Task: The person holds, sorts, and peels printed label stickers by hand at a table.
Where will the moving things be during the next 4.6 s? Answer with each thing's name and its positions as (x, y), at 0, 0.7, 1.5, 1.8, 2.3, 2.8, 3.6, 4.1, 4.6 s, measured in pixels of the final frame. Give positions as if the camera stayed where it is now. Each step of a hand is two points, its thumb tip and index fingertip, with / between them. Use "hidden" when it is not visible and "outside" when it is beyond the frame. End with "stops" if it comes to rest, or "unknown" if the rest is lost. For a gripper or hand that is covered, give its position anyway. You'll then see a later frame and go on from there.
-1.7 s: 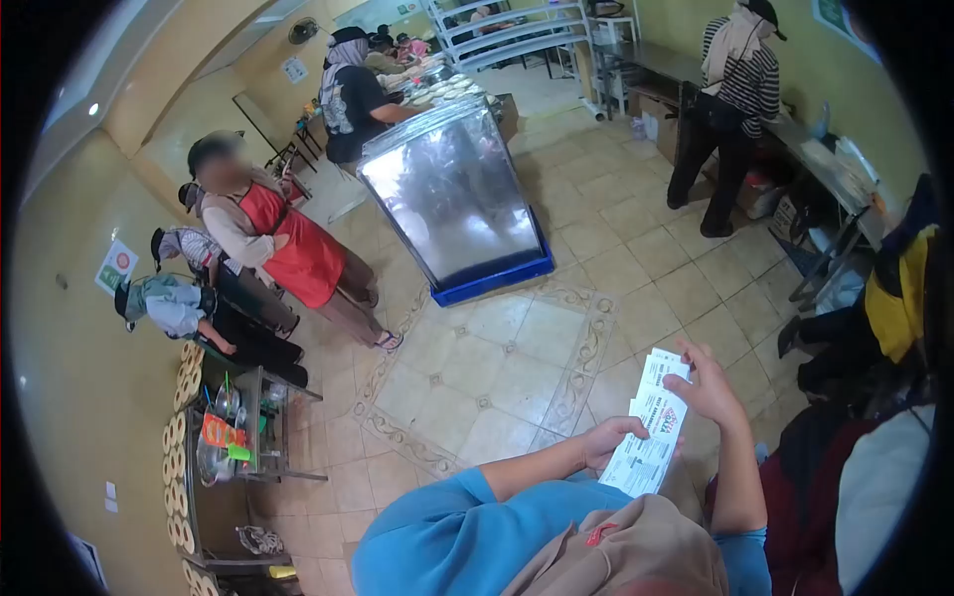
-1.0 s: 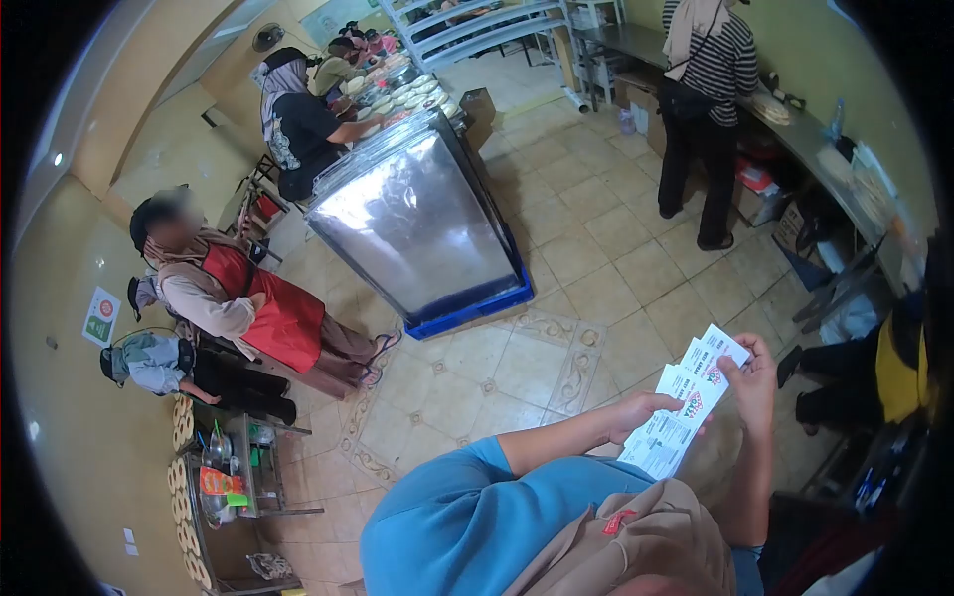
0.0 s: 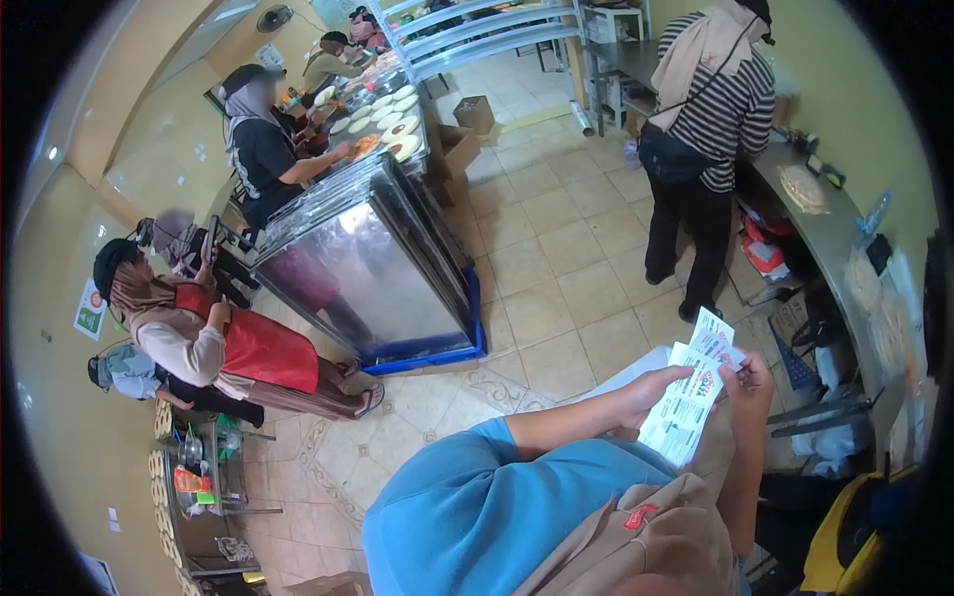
stack of large white printed labels: (689, 390) (689, 285) (694, 276) (693, 270) (685, 288) (668, 288) (671, 338) (680, 340) (689, 346)
long white strip of small stickers: (634, 372) (628, 284) (626, 273) (646, 275) hidden hidden hidden hidden hidden
left hand: (693, 368)/(715, 380) (678, 261)/(691, 278) (682, 256)/(697, 260) (685, 261)/(698, 264) (669, 272)/(691, 279) (658, 282)/(673, 285) (652, 317)/(676, 325) (662, 324)/(685, 329) (671, 327)/(702, 332)
right hand: (721, 372)/(728, 361) (709, 285)/(718, 257) (717, 284)/(722, 265) (721, 259)/(723, 247) (710, 273)/(712, 263) (705, 284)/(713, 277) (687, 335)/(694, 312) (714, 322)/(722, 312) (712, 318)/(720, 302)

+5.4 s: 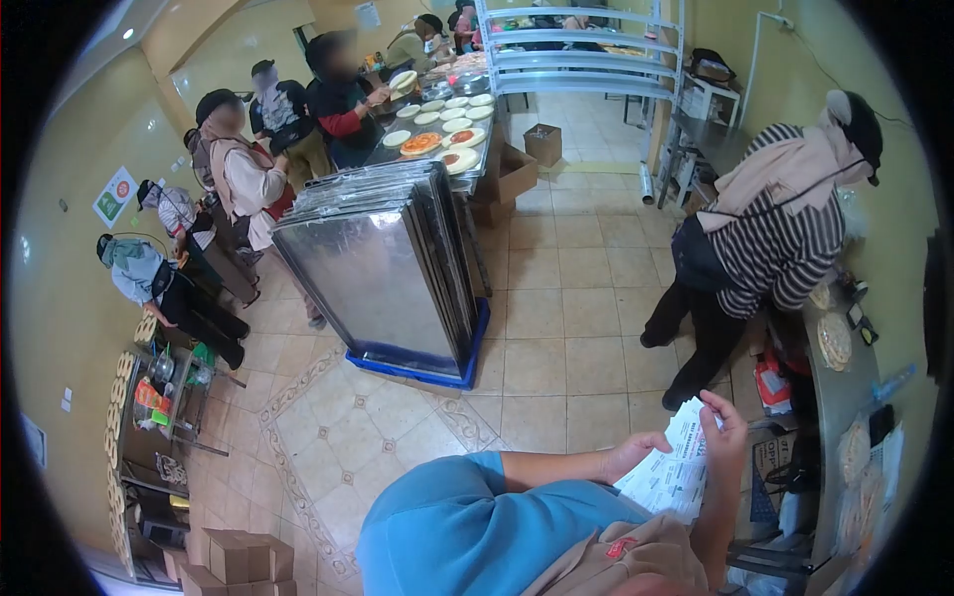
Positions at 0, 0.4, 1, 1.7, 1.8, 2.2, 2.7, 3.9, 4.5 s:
stack of large white printed labels: (672, 465) (680, 465) (675, 438) (685, 458) (684, 459) (693, 458) (695, 425) (774, 412) (816, 458)
long white strip of small stickers: hidden hidden (628, 420) hidden hidden hidden (642, 411) (638, 387) (629, 402)
left hand: (670, 448)/(701, 454) (682, 450)/(705, 456) (686, 421)/(710, 423) (702, 437)/(718, 463) (702, 433)/(717, 459) (709, 430)/(726, 457) (704, 412)/(709, 417) (664, 381)/(674, 391) (673, 398)/(683, 410)
right hand: (704, 411)/(703, 395) (720, 410)/(725, 395) (704, 439)/(727, 413) (721, 428)/(721, 408) (719, 430)/(719, 409) (728, 431)/(730, 411) (703, 432)/(716, 406) (767, 400)/(768, 356) (816, 441)/(807, 417)

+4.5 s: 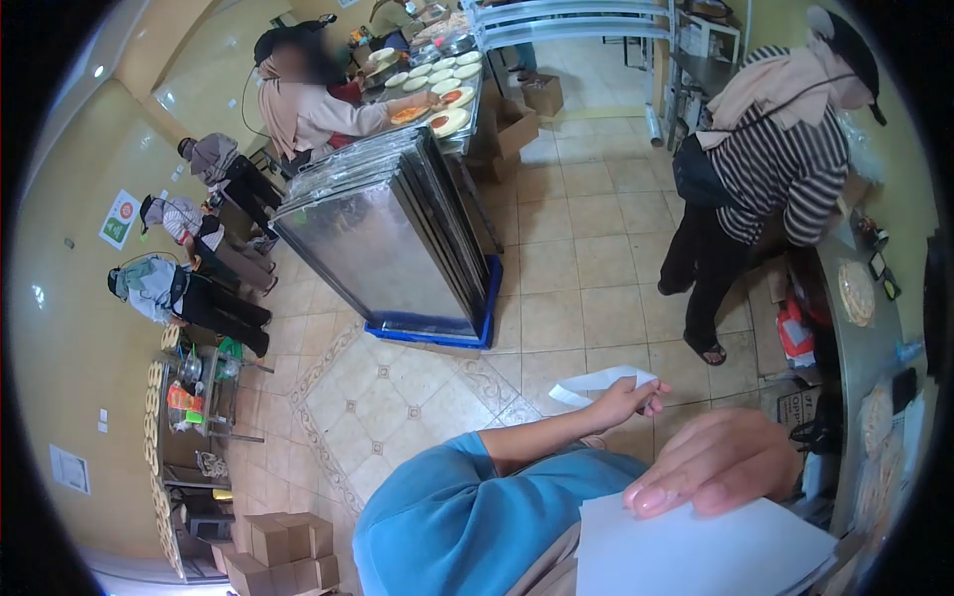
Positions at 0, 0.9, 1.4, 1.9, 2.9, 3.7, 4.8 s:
stack of large white printed labels: (698, 551) (679, 427) (659, 412) (661, 392) (652, 398) (760, 464) (782, 530)
long white strip of small stickers: (608, 380) (618, 380) (613, 369) (607, 358) (633, 370) (738, 423) (769, 514)
left hand: (653, 378)/(664, 389) (670, 362)/(694, 363) (665, 359)/(692, 351) (656, 374)/(670, 357) (652, 382)/(675, 366) (763, 467)/(781, 416) (789, 537)/(801, 503)
right hand: (713, 528)/(697, 509) (682, 427)/(681, 405) (661, 424)/(660, 395) (655, 418)/(658, 385) (649, 422)/(659, 392) (723, 490)/(748, 455) (759, 545)/(769, 525)

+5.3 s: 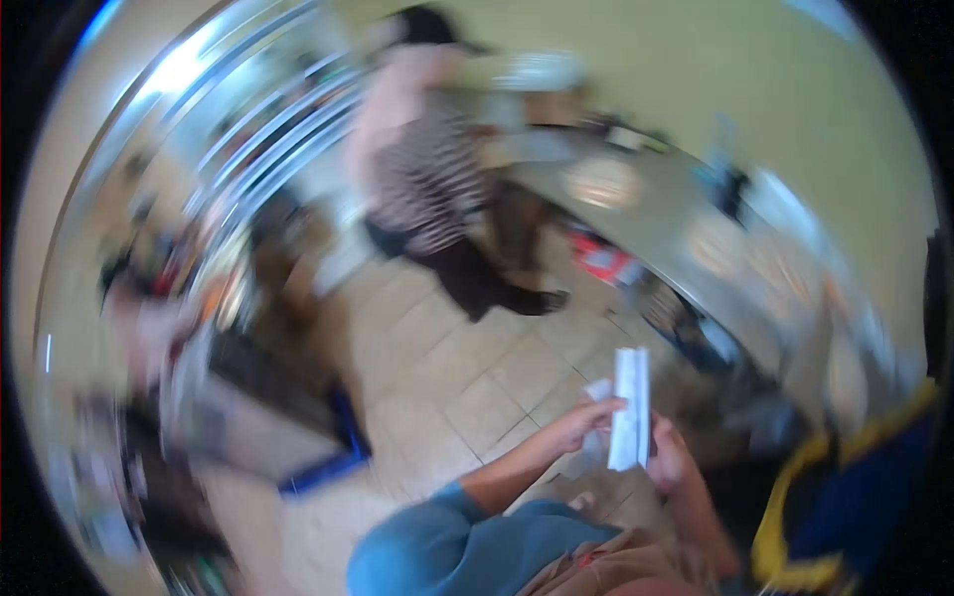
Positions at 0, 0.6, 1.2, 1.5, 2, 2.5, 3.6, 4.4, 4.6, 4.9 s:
stack of large white printed labels: (630, 408) (652, 475) (806, 299) (856, 215) (868, 436) (856, 426) (870, 433) hidden hidden hidden
long white strip of small stickers: (599, 410) (651, 429) (708, 372) (716, 353) (708, 358) hidden (734, 451) outside outside outside
left hand: (621, 400)/(628, 397) (659, 417)/(658, 418) (716, 392)/(713, 397) (724, 368)/(718, 370) (712, 363)/(702, 366) (679, 385)/(667, 386) (747, 462)/(731, 467) outside outside outside
right hand: (659, 422)/(633, 402) (733, 442)/(735, 415) (804, 323)/(813, 309) (819, 233)/(822, 209) (871, 442)/(878, 442) (856, 435)/(860, 434) (710, 447)/(714, 454) outside outside outside

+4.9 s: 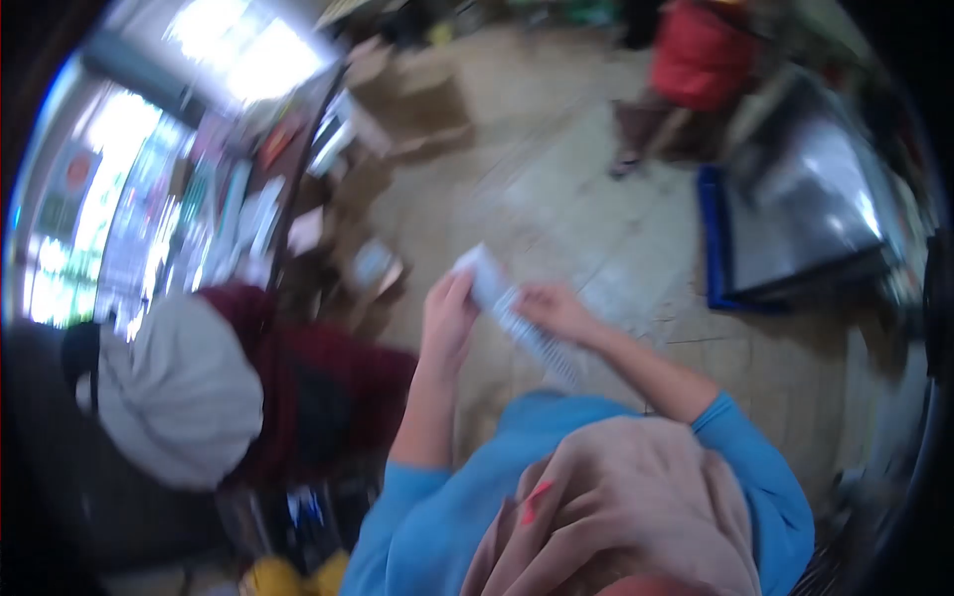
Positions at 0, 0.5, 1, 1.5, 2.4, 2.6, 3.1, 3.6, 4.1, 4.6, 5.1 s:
long white strip of small stickers: (504, 301) (419, 137) (367, 125) (307, 183) (327, 161) (332, 150) (343, 129) (316, 144) (321, 147) (323, 144) (308, 162)
left hand: (469, 272)/(485, 265) (396, 132)/(415, 130) (353, 132)/(364, 129) (290, 195)/(297, 191) (324, 161)/(327, 169) (326, 151)/(329, 160) (346, 128)/(344, 137) (313, 146)/(310, 155) (323, 147)/(322, 157) (325, 148)/(324, 152) (310, 172)/(308, 175)
right hand: (514, 309)/(510, 310) (444, 143)/(434, 130) (380, 119)/(373, 118) (292, 163)/(288, 166) (268, 227)/(255, 241) (271, 219)/(260, 234) (263, 229)/(252, 250) (250, 220)/(241, 228) (313, 149)/(312, 159) (313, 147)/(312, 148) (297, 159)/(295, 158)

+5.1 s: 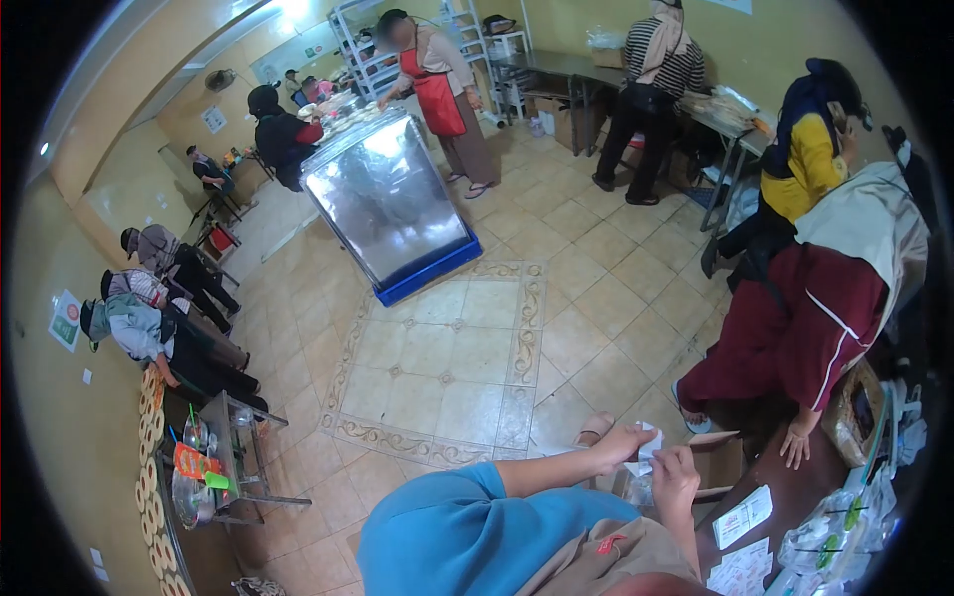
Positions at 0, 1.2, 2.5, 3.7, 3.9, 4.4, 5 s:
long white strip of small stickers: (647, 446) (615, 434) (637, 448) (502, 494) (519, 527) hidden hidden
left hand: (655, 431)/(657, 440) (619, 416)/(625, 424) (651, 437)/(652, 441) outside/(677, 588) outside (501, 555)/(614, 483) (701, 284)/(668, 286)
right hand: (656, 464)/(659, 456) (625, 455)/(627, 446) (678, 422)/(680, 420) (716, 419)/(716, 420) (721, 420)/(722, 420) (700, 414)/(701, 414) (696, 424)/(696, 423)

